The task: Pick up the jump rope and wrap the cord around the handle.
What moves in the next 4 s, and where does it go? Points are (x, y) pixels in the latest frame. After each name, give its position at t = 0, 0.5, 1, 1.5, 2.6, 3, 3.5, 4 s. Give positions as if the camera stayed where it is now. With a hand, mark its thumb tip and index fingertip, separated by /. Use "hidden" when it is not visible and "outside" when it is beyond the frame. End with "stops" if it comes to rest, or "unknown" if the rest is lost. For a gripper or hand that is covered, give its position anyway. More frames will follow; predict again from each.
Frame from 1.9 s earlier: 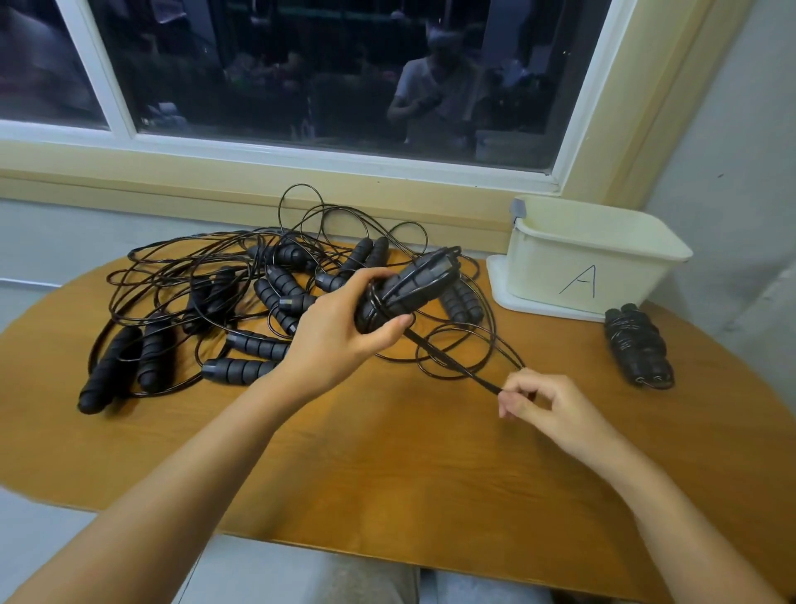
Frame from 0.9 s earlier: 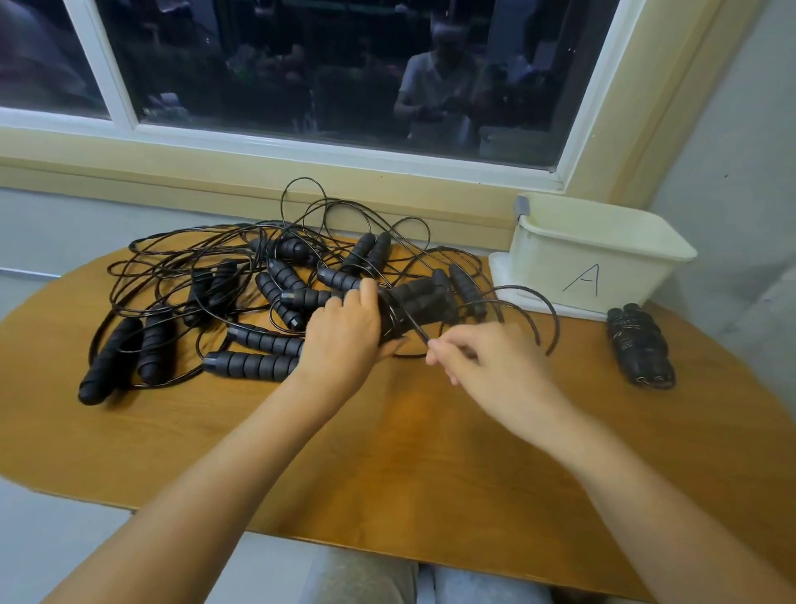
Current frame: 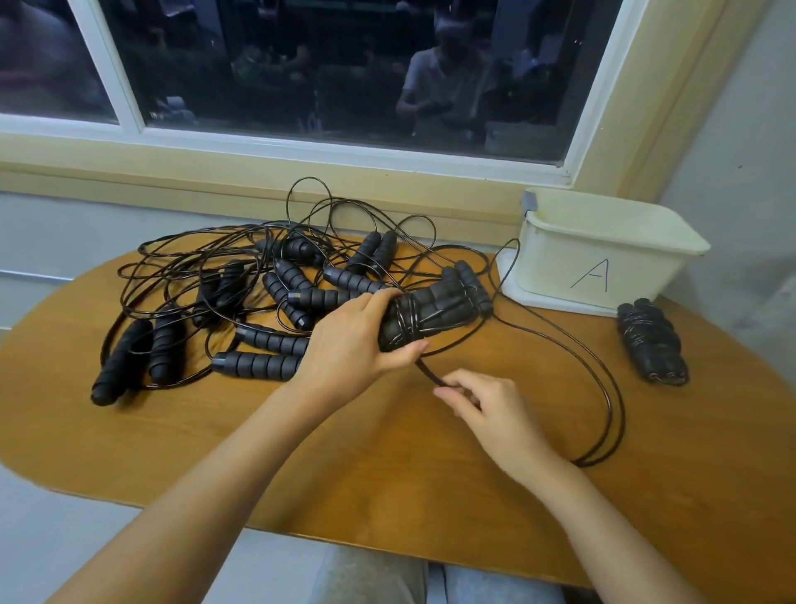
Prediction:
black jump rope with foam handles: (427, 313) (402, 281) (426, 341) (435, 305) (447, 362) (485, 331) (493, 307) (489, 312)
left hand: (429, 337)/(400, 287) (406, 308)/(383, 256) (430, 366)/(406, 311) (456, 340)/(412, 269) (497, 370)/(446, 376) (479, 338)/(483, 335) (469, 322)/(482, 302) (468, 327)/(468, 299)
right hand: (434, 388)/(431, 394) (499, 348)/(516, 379) (455, 259)/(464, 284) (469, 330)/(465, 366) (467, 392)/(453, 325) (483, 346)/(501, 304) (498, 311)/(501, 298) (500, 314)/(516, 285)

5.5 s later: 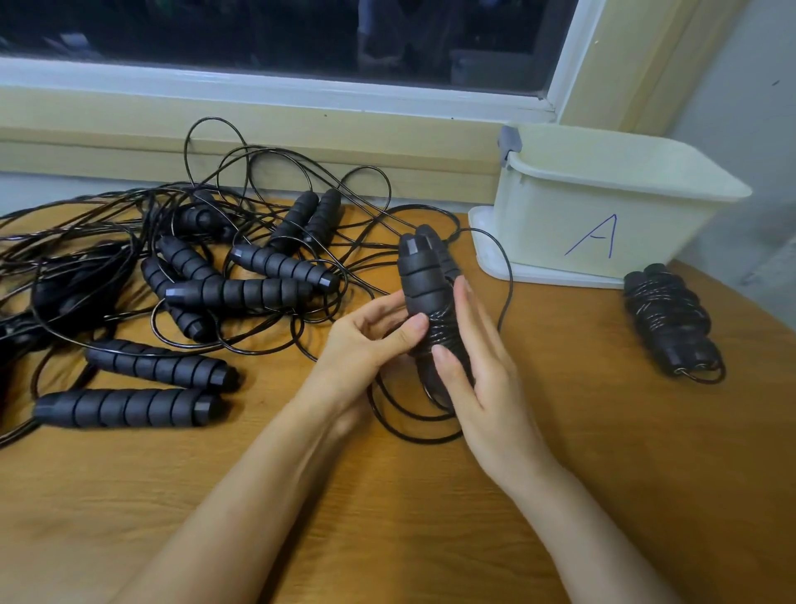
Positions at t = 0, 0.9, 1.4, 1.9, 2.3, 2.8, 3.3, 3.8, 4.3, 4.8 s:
black jump rope with foam handles: (435, 324) (437, 325) (445, 321) (435, 326) (443, 319) (442, 322) (435, 326) (479, 298) (478, 298) (465, 304)
left hand: (424, 327)/(422, 294) (432, 324)/(420, 296) (433, 329)/(422, 287) (407, 318)/(416, 297) (435, 340)/(431, 287) (424, 327)/(411, 273) (431, 329)/(402, 282) (450, 346)/(448, 368) (383, 275)/(381, 255) (437, 313)/(428, 271)
right hand: (436, 342)/(461, 274) (437, 343)/(458, 275) (459, 336)/(454, 285) (451, 338)/(457, 283) (465, 333)/(460, 283) (463, 332)/(461, 282) (415, 367)/(448, 285) (471, 345)/(489, 267) (466, 346)/(502, 250) (451, 342)/(491, 262)

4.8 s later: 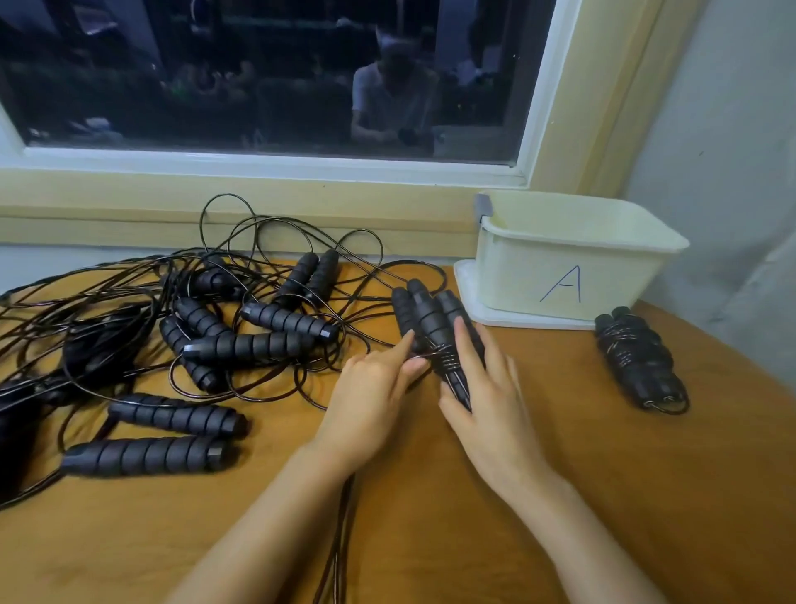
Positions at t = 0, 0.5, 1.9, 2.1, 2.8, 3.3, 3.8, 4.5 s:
black jump rope with foam handles: (448, 349) (425, 368) (428, 364) (426, 369) (449, 369) (436, 380) (421, 387) (428, 389)
left hand: (423, 358)/(415, 322) (407, 347)/(426, 351) (403, 366)/(412, 357) (412, 373)/(401, 355) (420, 388)/(426, 352) (418, 373)/(401, 331) (418, 379)/(391, 336) (421, 378)/(382, 336)
right hand: (437, 383)/(466, 313) (422, 400)/(435, 335) (439, 381)/(461, 330) (450, 387)/(455, 333) (429, 412)/(434, 340) (421, 399)/(439, 337) (403, 412)/(414, 350) (422, 406)/(428, 343)

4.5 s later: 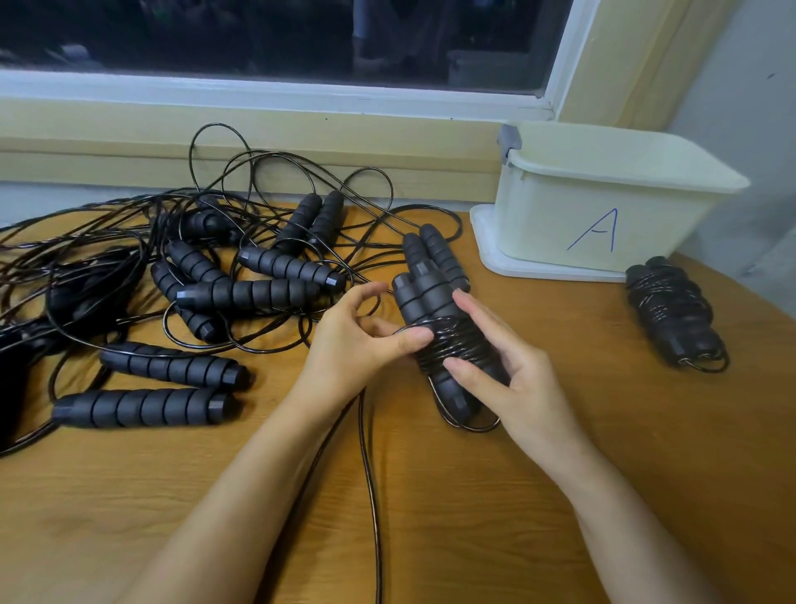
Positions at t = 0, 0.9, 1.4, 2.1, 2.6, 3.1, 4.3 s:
black jump rope with foam handles: (448, 342) (441, 340) (459, 327) (458, 329) (447, 334) (439, 334) (435, 340)
left hand: (442, 331)/(395, 284) (446, 337)/(422, 291) (436, 337)/(426, 265) (436, 336)/(414, 264) (420, 324)/(415, 274) (429, 328)/(413, 272) (432, 320)/(398, 285)
right hand: (442, 362)/(450, 291) (406, 387)/(454, 291) (434, 369)/(458, 293) (438, 366)/(454, 294) (437, 361)/(464, 295) (444, 353)/(450, 291) (397, 388)/(458, 288)

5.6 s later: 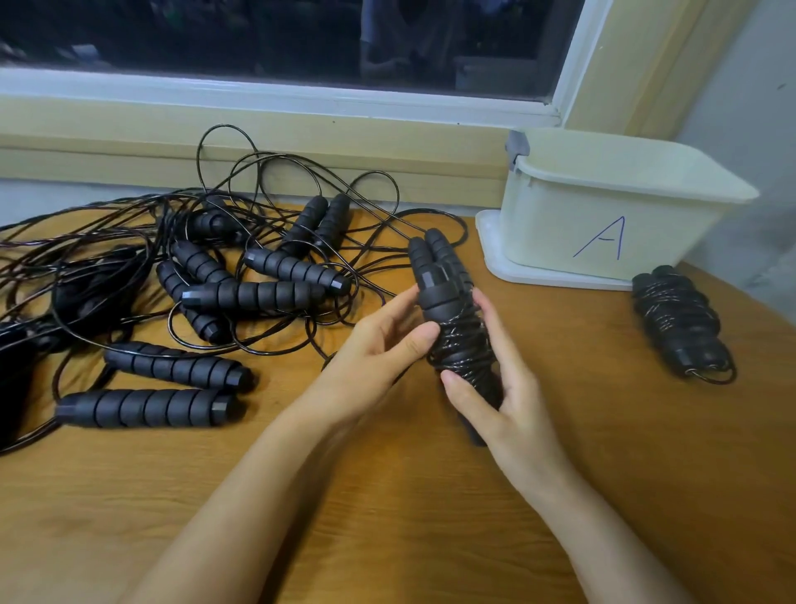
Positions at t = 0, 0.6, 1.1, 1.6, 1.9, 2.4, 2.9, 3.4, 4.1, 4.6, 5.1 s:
black jump rope with foam handles: (460, 345) (456, 351) (469, 344) (462, 354) (473, 352) (453, 355) (446, 343) (461, 337) (446, 338) (454, 337) (458, 341)
left hand: (433, 332)/(438, 290) (450, 335)/(418, 280) (464, 338)/(429, 273) (442, 339)/(421, 278) (445, 341)/(438, 282) (444, 336)/(424, 289) (448, 337)/(424, 312) (447, 321)/(439, 281) (433, 330)/(422, 289) (444, 329)/(426, 285) (431, 321)/(410, 268)
right hand: (442, 373)/(468, 290) (430, 369)/(476, 288) (444, 363)/(476, 296) (448, 365)/(456, 309) (468, 350)/(471, 300) (468, 350)/(449, 301) (415, 393)/(455, 301) (444, 362)/(470, 308) (447, 360)/(452, 306) (442, 359)/(459, 299) (453, 367)/(472, 295)

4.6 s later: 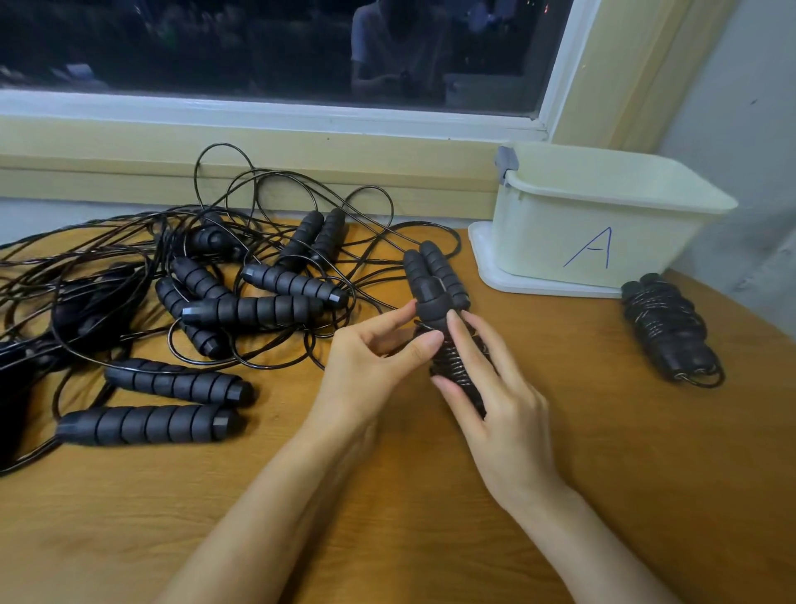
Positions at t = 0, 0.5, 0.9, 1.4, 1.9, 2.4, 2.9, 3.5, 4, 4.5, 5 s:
black jump rope with foam handles: (450, 347) (454, 351) (447, 354) (443, 352) (454, 354) (477, 381) (447, 464) (423, 519) (459, 449) (442, 455) (576, 321)
left hand: (440, 340)/(422, 298) (427, 332)/(405, 281) (429, 334)/(417, 293) (424, 328)/(405, 295) (450, 344)/(442, 311) (469, 382)/(452, 392) (393, 380)/(410, 398) (375, 376)/(378, 423) (376, 377)/(416, 453) (415, 366)/(432, 328) (456, 346)/(436, 309)
right hand: (439, 370)/(454, 310) (450, 377)/(466, 306) (447, 374)/(466, 302) (461, 357)/(463, 300) (423, 409)/(457, 303) (438, 425)/(475, 335) (431, 509)/(445, 393) (395, 539)/(448, 422) (414, 477)/(485, 349) (408, 509)/(455, 372) (545, 349)/(583, 283)

